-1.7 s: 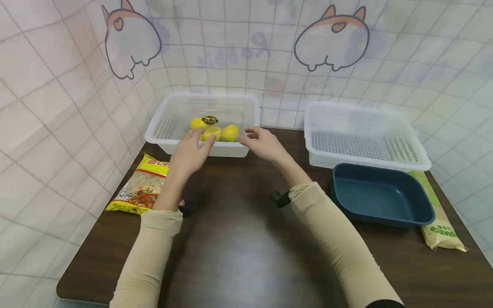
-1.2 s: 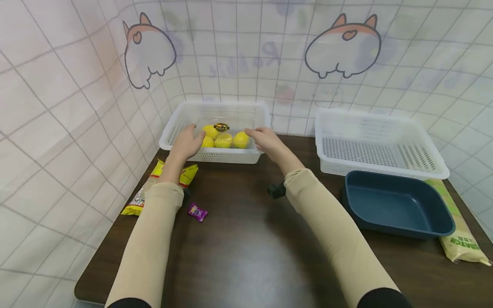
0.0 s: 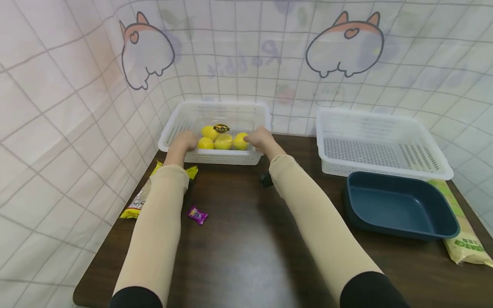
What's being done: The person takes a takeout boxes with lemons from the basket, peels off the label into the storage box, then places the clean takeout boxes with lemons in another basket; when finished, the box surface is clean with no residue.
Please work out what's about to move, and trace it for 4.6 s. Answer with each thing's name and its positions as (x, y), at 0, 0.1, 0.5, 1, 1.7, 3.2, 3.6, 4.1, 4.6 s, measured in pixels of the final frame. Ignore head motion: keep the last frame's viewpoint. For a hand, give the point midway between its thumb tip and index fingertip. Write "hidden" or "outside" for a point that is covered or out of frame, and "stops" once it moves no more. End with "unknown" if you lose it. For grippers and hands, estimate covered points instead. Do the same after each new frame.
clear plastic takeout box of lemons: (223, 137) (223, 137) (222, 137) (223, 124) (246, 116) (294, 194) (294, 202) stops
black and gold label sticker: (221, 128) (221, 129) (220, 127) (221, 112) (244, 103) (294, 183) (292, 193) stops
left hand: (196, 141) (196, 142) (196, 140) (193, 118) (211, 112) (258, 191) (257, 202) stops
right hand: (249, 137) (249, 139) (250, 139) (254, 129) (283, 120) (334, 203) (331, 210) (332, 212) (335, 208)

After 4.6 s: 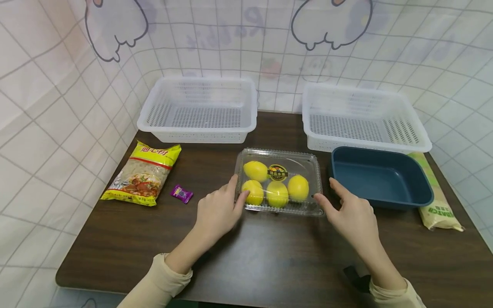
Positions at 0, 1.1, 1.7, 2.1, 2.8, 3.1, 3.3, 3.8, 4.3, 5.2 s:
black and gold label sticker: (277, 173) (276, 173) (275, 175) (277, 177) (284, 171) (297, 166) (310, 162) (350, 163) (357, 172) (355, 177)
right hand: (319, 186) (268, 171) (263, 173) (268, 175) (279, 167) (292, 162) (306, 158) (342, 158) (347, 167) (345, 170)

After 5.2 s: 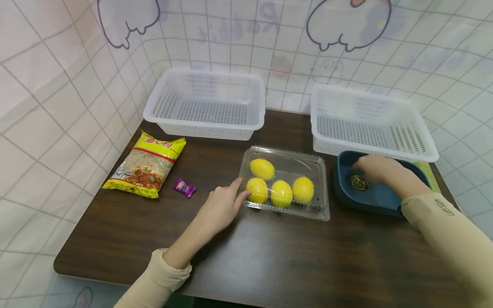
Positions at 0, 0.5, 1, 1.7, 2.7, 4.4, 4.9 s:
clear plastic takeout box of lemons: (284, 182) (285, 181) (284, 181) (283, 181) (306, 161) (367, 125) (360, 129)
left hand: (246, 185) (246, 184) (245, 184) (245, 185) (262, 168) (339, 104) (347, 106)
right hand: (349, 175) (325, 158) (324, 184) (318, 192) (348, 171) unknown

